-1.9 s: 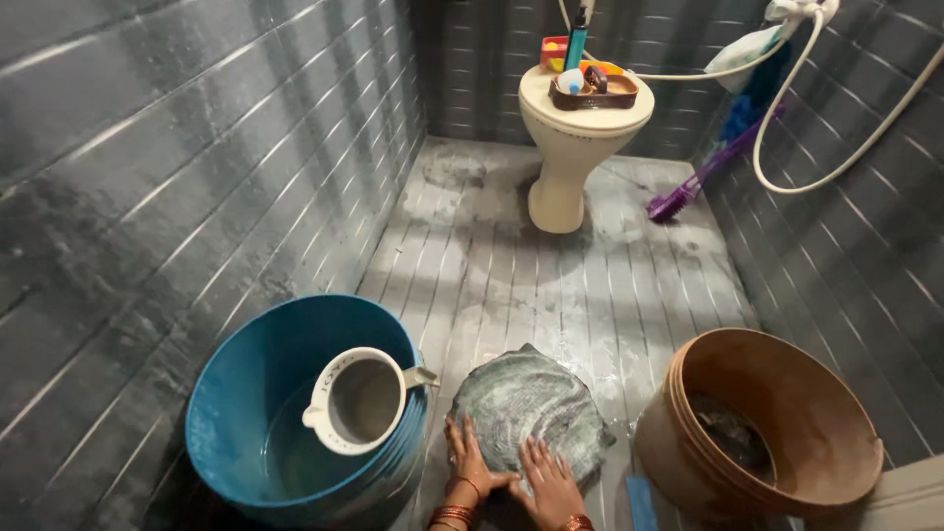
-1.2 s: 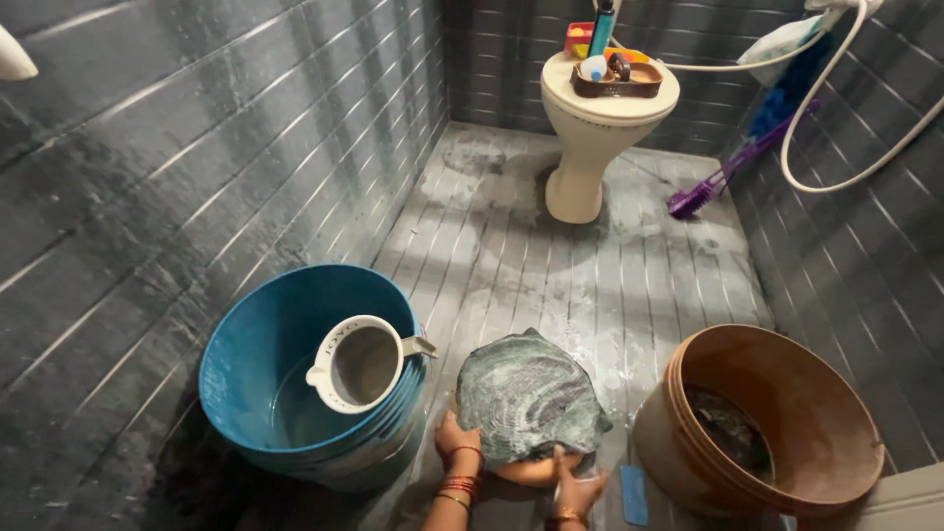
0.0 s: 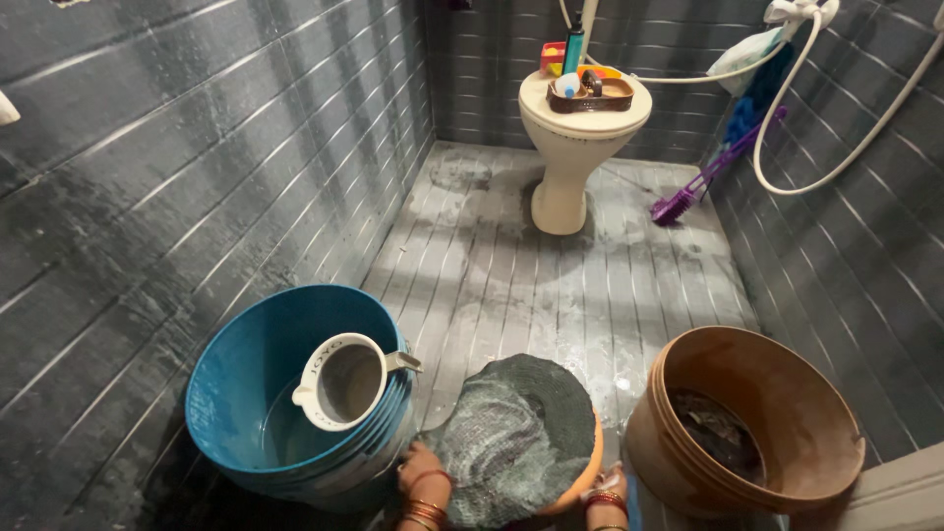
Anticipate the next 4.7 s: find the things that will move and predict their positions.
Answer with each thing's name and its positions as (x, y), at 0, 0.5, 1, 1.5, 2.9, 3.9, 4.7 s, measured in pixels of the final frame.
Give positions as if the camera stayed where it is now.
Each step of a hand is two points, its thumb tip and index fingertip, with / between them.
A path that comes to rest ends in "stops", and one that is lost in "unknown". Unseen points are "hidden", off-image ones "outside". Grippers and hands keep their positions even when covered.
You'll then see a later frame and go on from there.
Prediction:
dark green wet cloth: (513, 438) (520, 424) (518, 414) (515, 415) (517, 422) (519, 410) (514, 416)
left hand: (418, 445)/(415, 450) (527, 473)/(481, 404) (492, 444)/(482, 411) (492, 446)/(481, 414) (520, 479)/(478, 419) (518, 394)/(515, 368) (555, 458)/(529, 415)
right hand: (633, 435)/(604, 438) (501, 425)/(513, 391) (490, 409)/(502, 371) (505, 365)/(527, 344) (521, 434)/(528, 393) (529, 412)/(549, 373) (530, 415)/(547, 375)

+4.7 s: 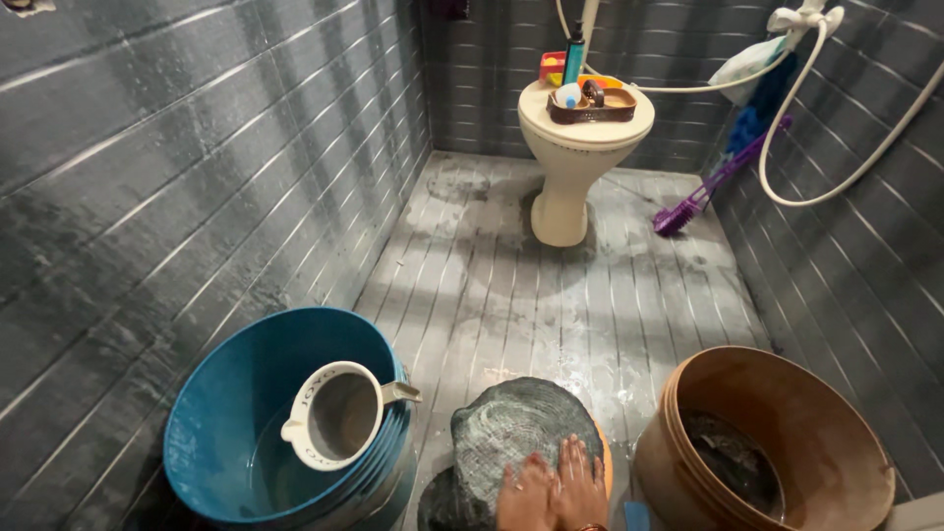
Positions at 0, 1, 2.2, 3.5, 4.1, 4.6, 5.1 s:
dark green wet cloth: (522, 448) (530, 456) (527, 453) (529, 436) (523, 455) (523, 466) (484, 475)
left hand: (567, 492)/(537, 444) (550, 485)/(523, 442) (536, 519)/(500, 433) (521, 506)/(494, 430) (536, 524)/(494, 432) (535, 514)/(494, 433) (479, 411)/(494, 419)
right hand: (540, 452)/(559, 407) (547, 459)/(564, 416) (547, 457)/(567, 422) (452, 414)/(449, 412) (558, 439)/(597, 414) (563, 454)/(618, 437) (482, 491)/(478, 480)

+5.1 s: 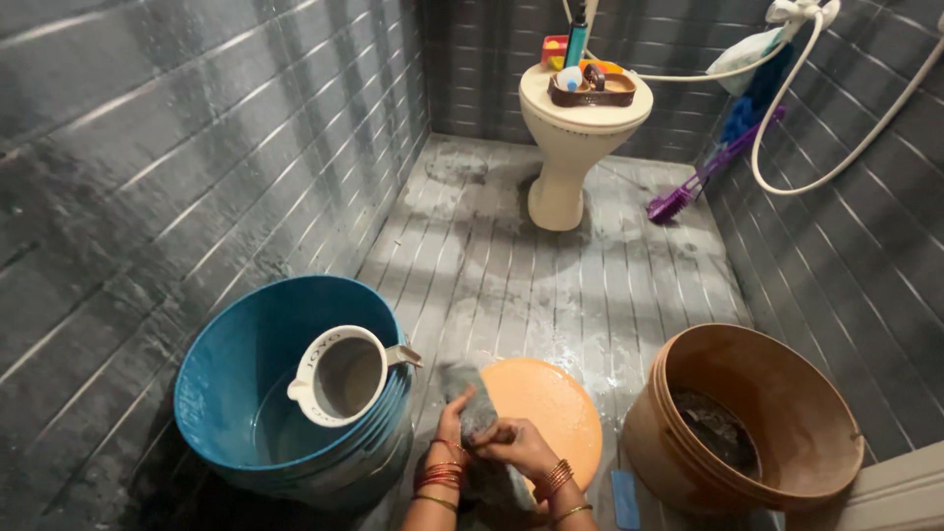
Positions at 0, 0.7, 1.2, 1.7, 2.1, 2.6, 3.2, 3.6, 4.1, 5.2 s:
dark green wet cloth: (478, 435) (503, 397) (538, 411) (536, 429) (526, 439) stops
left hand: (473, 378)/(488, 386) (478, 398)/(476, 353) (455, 402)/(460, 395) (485, 474)/(457, 421) (514, 476)/(466, 410) (511, 489)/(458, 413) (512, 489)/(459, 412) (503, 487)/(454, 401) (509, 504)/(459, 413) (514, 425)/(483, 391)
right hand: (476, 448)/(473, 438) (524, 421)/(507, 413) (616, 391)/(623, 358) (477, 430)/(492, 397) (582, 404)/(606, 390) (545, 411)/(554, 386) (547, 405)/(558, 377) (491, 445)/(497, 410) (515, 427)/(526, 400) (568, 409)/(596, 386)

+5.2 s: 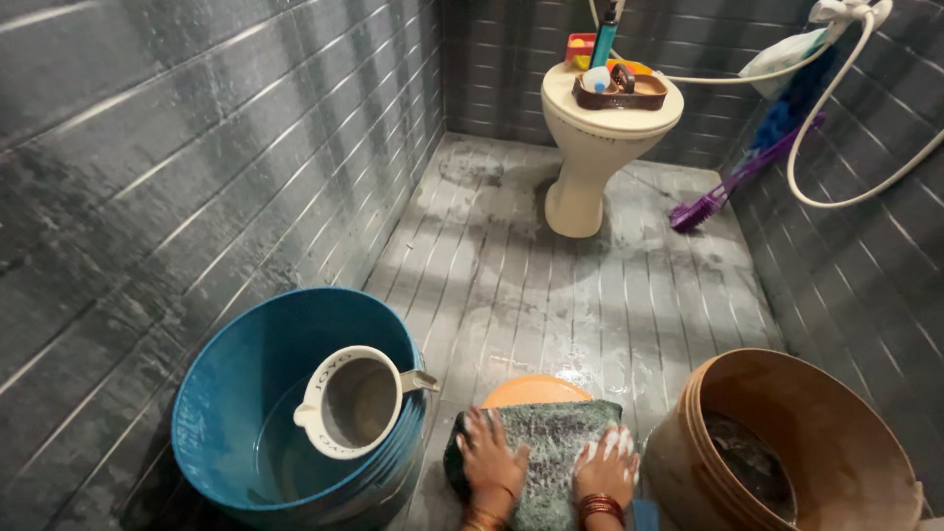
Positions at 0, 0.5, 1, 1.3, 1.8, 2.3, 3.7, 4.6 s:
dark green wet cloth: (540, 460) (535, 458) (536, 462) (534, 458) (538, 461) (539, 459) (541, 458) (503, 449)
left hand: (528, 445)/(495, 406) (510, 444)/(485, 405) (515, 462)/(497, 418) (531, 472)/(481, 443) (507, 437)/(455, 427) (547, 472)/(493, 419) (534, 514)/(491, 416) (477, 393)/(497, 402)
right hand: (587, 432)/(618, 409) (576, 431)/(608, 405) (577, 435)/(605, 409) (578, 434)/(607, 409) (578, 435)/(608, 410) (576, 432)/(606, 406) (593, 411)/(607, 396) (499, 442)/(488, 420)

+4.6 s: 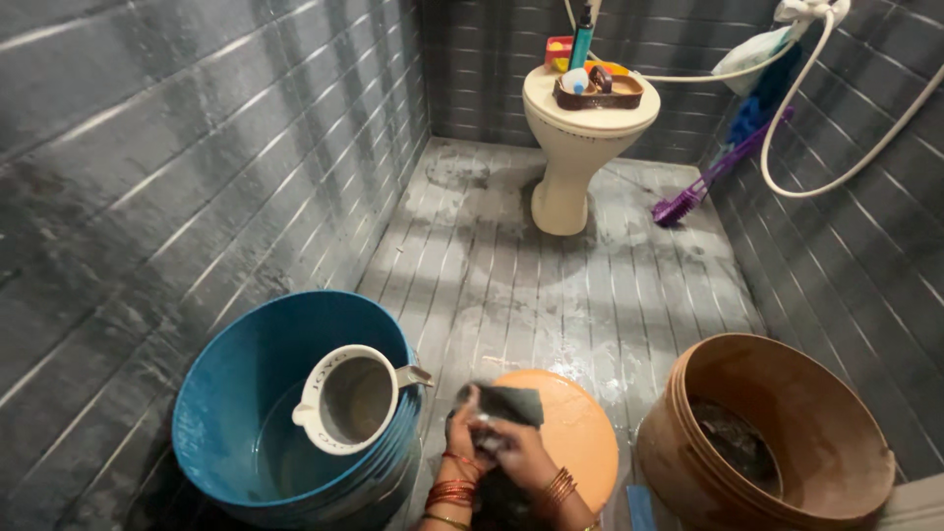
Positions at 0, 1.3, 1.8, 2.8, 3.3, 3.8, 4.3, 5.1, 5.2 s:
dark green wet cloth: (499, 442) (550, 420) (542, 445) (539, 433) (535, 431) (531, 428) (532, 429) (535, 442) (537, 445)
left hand: (471, 389)/(492, 398) (472, 382)/(490, 396) (453, 447)/(423, 441) (523, 457)/(471, 403) (534, 488)/(473, 414) (533, 487)/(473, 416) (531, 484)/(469, 414) (513, 473)/(455, 474) (505, 456)/(480, 482)
right hand: (494, 436)/(482, 415) (626, 430)/(612, 396) (487, 458)/(486, 420) (545, 433)/(582, 409) (572, 394)/(604, 373) (569, 385)/(594, 372) (504, 391)/(502, 370) (536, 466)/(550, 420) (537, 469)/(552, 422)

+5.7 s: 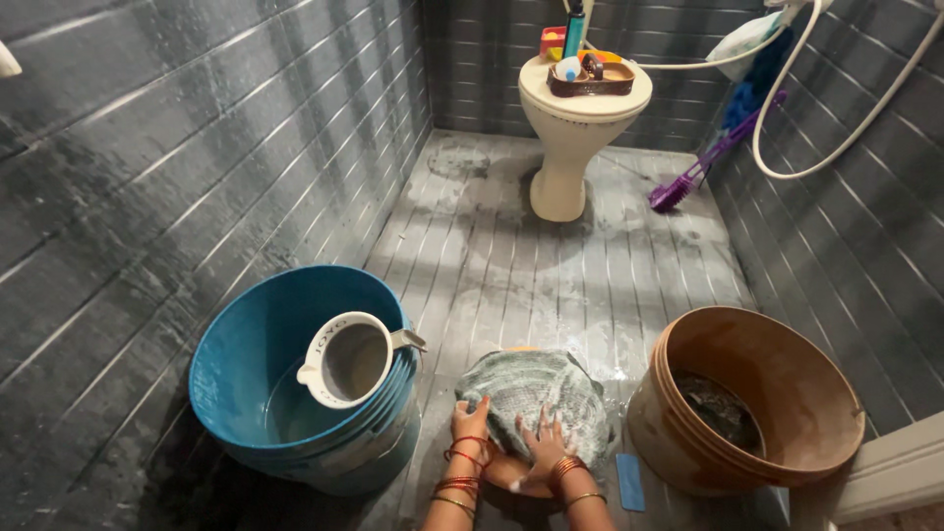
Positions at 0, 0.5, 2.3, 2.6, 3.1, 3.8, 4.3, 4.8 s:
left hand: (493, 386)/(474, 393) (442, 407)/(432, 412) (474, 429)/(484, 376) (469, 440)/(487, 386) (477, 451)/(483, 391) (500, 394)/(466, 376) (497, 385)/(474, 360) (541, 435)/(513, 394)
right hand: (510, 494)/(513, 414) (549, 397)/(566, 373) (548, 368)/(569, 349) (460, 368)/(456, 347) (516, 399)/(523, 361) (525, 390)/(534, 357) (525, 393)/(534, 357) (533, 406)/(541, 369)

